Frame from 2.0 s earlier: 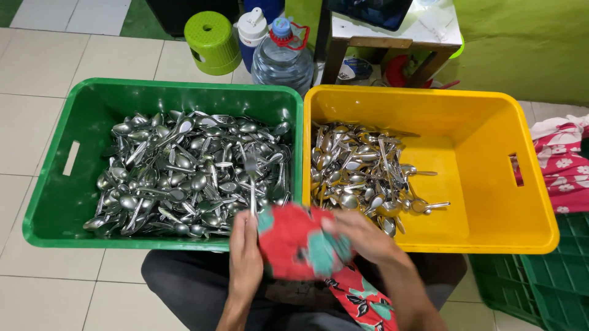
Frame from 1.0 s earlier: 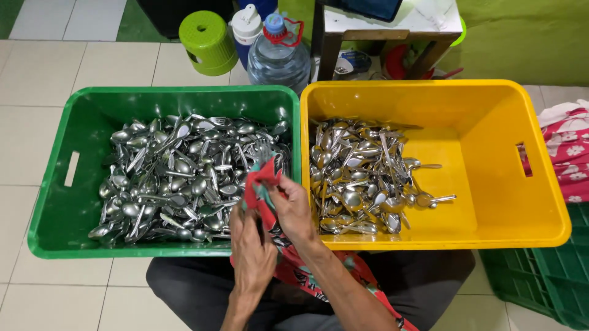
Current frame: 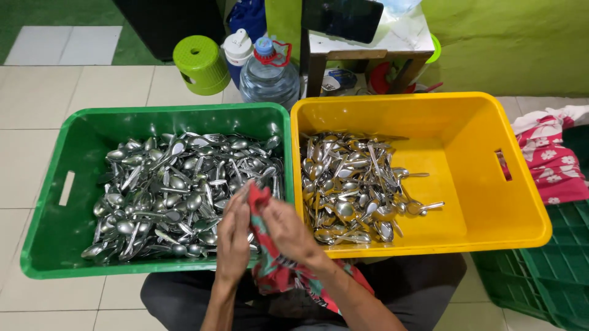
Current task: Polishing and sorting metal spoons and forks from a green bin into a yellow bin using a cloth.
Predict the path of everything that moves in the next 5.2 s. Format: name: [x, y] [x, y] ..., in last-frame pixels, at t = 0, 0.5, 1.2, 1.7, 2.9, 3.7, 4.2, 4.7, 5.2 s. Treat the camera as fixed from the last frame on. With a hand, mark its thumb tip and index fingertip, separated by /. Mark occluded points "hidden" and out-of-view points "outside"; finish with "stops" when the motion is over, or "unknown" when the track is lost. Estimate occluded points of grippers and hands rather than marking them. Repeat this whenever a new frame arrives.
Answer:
red floral cloth: [276, 253] [285, 278] [290, 263] [296, 227] [298, 271] [309, 296] [275, 246] [276, 246] [276, 258]
metal fork: [256, 191] [233, 207] [226, 190] [269, 212] [285, 281] [277, 197] hidden hidden hidden
metal spoon: hidden hidden hidden hidden hidden hidden hidden [213, 182] [240, 201]
left hand: [243, 210]/[251, 187] [219, 187]/[250, 184] [234, 194]/[252, 191] [259, 239]/[264, 239] [261, 219]/[270, 202] [218, 157]/[213, 142] [214, 187]/[209, 184] [217, 186]/[216, 188] [229, 220]/[232, 219]
right hand: [263, 208]/[256, 215] [258, 238]/[251, 243] [287, 233]/[285, 222] [290, 171]/[290, 165] [262, 247]/[264, 252] [259, 295]/[266, 300] [267, 212]/[273, 218] [275, 211]/[275, 217] [243, 208]/[242, 202]

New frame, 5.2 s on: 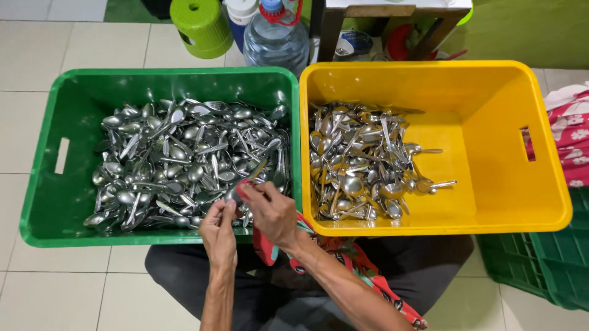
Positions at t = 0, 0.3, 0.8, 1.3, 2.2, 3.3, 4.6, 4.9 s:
red floral cloth: [281, 246] [278, 235] [279, 238] [279, 231] [283, 247] [281, 241] [286, 244] [280, 235]
metal spoon: [243, 184] [243, 192] [246, 197] [235, 192] [250, 181] [255, 186] [258, 196] [253, 207]
left hand: [232, 203]/[235, 202] [228, 212]/[231, 211] [235, 214]/[235, 209] [222, 219]/[218, 212] [230, 200]/[235, 198] [236, 194]/[251, 184] [251, 217]/[250, 204] [236, 224]/[242, 218]
right hand: [247, 192]/[245, 186] [257, 178]/[253, 170] [254, 186]/[250, 177] [271, 176]/[268, 167] [253, 203]/[242, 200] [248, 191]/[264, 198] [262, 190]/[264, 188] [272, 177]/[271, 176]

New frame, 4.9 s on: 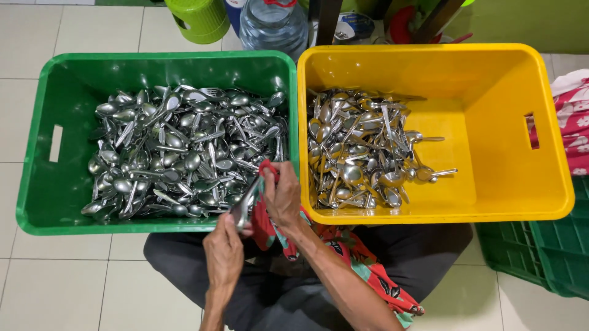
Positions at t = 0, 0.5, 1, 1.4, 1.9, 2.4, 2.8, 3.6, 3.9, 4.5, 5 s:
red floral cloth: [276, 228] [281, 243] [284, 240] [276, 233] [361, 254] [280, 233] [270, 199] [273, 230] [296, 228] [286, 246] [334, 284]
metal spoon: [248, 200] [224, 200] [208, 192] [206, 173] [215, 206] hidden hidden [222, 181] [230, 177] [321, 181] [403, 185]
left hand: [231, 217]/[238, 211] [214, 205]/[210, 211] [176, 193]/[183, 191] [173, 178]/[177, 164] [189, 179]/[207, 178] [213, 162]/[246, 160] [244, 179]/[240, 162] [215, 161]/[216, 140] [214, 166]/[231, 151] [265, 196]/[289, 172] [262, 315]/[279, 290]
right hand: [268, 169]/[266, 168] [241, 206]/[235, 195] [241, 206]/[241, 198] [259, 187]/[253, 188] [386, 196]/[384, 207] [240, 181]/[233, 173] [270, 157]/[265, 149] [268, 200]/[265, 205] [232, 207]/[229, 201] [297, 250]/[295, 248] [417, 246]/[403, 233]

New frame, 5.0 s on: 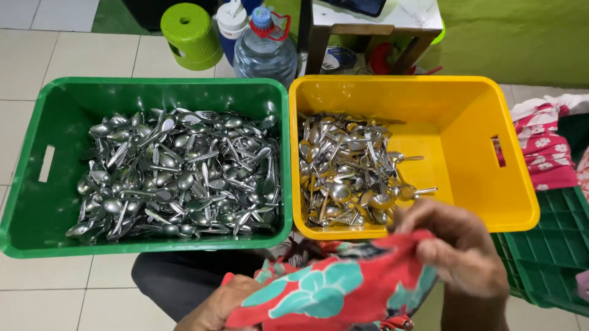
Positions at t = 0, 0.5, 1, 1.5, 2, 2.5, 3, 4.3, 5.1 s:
red floral cloth: [331, 287] [293, 283] [366, 261] [297, 162] [275, 198] [264, 217] [279, 204] [283, 206] [285, 209]
metal spoon: hidden hidden hidden hidden hidden hidden [194, 178] [229, 170] [212, 174]
left hand: [260, 323]/[276, 298] [229, 312]/[250, 279] [275, 258]/[326, 206] [343, 287]/[338, 283] [206, 168]/[204, 162] [198, 152]/[195, 151] [190, 185]/[182, 178] [222, 192]/[231, 198] [209, 191]/[218, 195]
right hand: [407, 246]/[393, 235] [351, 317]/[324, 286] [394, 282]/[379, 251] [299, 131]/[295, 135] [257, 166]/[265, 168] [251, 177]/[261, 188] [260, 152]/[261, 144] [243, 149]/[245, 139] [225, 164]/[220, 152]

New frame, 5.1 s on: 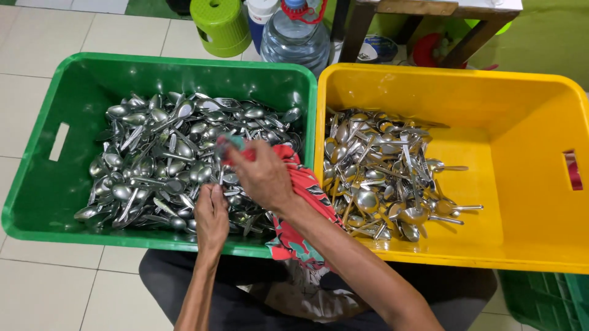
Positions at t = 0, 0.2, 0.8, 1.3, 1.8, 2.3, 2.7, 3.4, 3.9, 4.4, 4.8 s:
red floral cloth: [299, 216] [297, 212] [297, 214] [293, 218] [294, 220] [289, 209] [291, 224] [289, 209] [293, 220] [293, 211] [298, 217]
metal spoon: [220, 170] [231, 168] [242, 166] [244, 182] [228, 163] [196, 162] [180, 171] [180, 154] [194, 169] [220, 199] hidden
left hand: [216, 189]/[225, 194] [221, 191]/[231, 199] [230, 194]/[235, 194] [228, 181]/[224, 171] [203, 151]/[219, 140] [152, 134]/[172, 141] [143, 124]/[158, 119] [158, 123]/[171, 110] [178, 132]/[178, 113] [217, 172]/[231, 140] [187, 145]/[217, 133]
right hand: [235, 160]/[230, 146] [246, 149]/[243, 140] [254, 141]/[253, 137] [241, 158]/[243, 162] [234, 161]/[237, 161] [227, 194]/[222, 187] [215, 198]/[220, 200] [222, 197]/[213, 187] [227, 179]/[231, 177] [255, 143]/[254, 142] [227, 175]/[232, 165]

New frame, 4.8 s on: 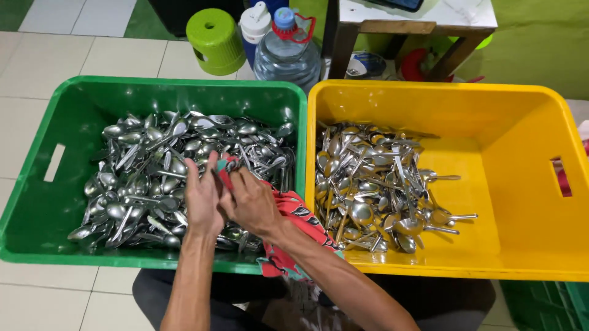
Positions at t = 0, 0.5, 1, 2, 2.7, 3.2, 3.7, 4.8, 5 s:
red floral cloth: [293, 230] [294, 229] [291, 227] [290, 227] [290, 230] [289, 233] [281, 228] [285, 233] [280, 224]
metal spoon: hidden hidden hidden hidden hidden [209, 149] [198, 183] [238, 183] [236, 176]
left hand: [183, 162]/[213, 150] [196, 160]/[222, 148] [121, 151]/[142, 156] [254, 204]/[255, 185] [232, 147]/[229, 135] [182, 161]/[179, 154] [201, 199]/[210, 197] [229, 206]/[232, 205] [225, 205]/[227, 199]
right hand: [223, 191]/[227, 181] [228, 183]/[228, 181] [220, 210]/[221, 204] [231, 222]/[236, 214] [229, 225]/[237, 227] [223, 222]/[231, 222] [249, 149]/[244, 151] [249, 154]/[245, 153] [256, 146]/[252, 156]

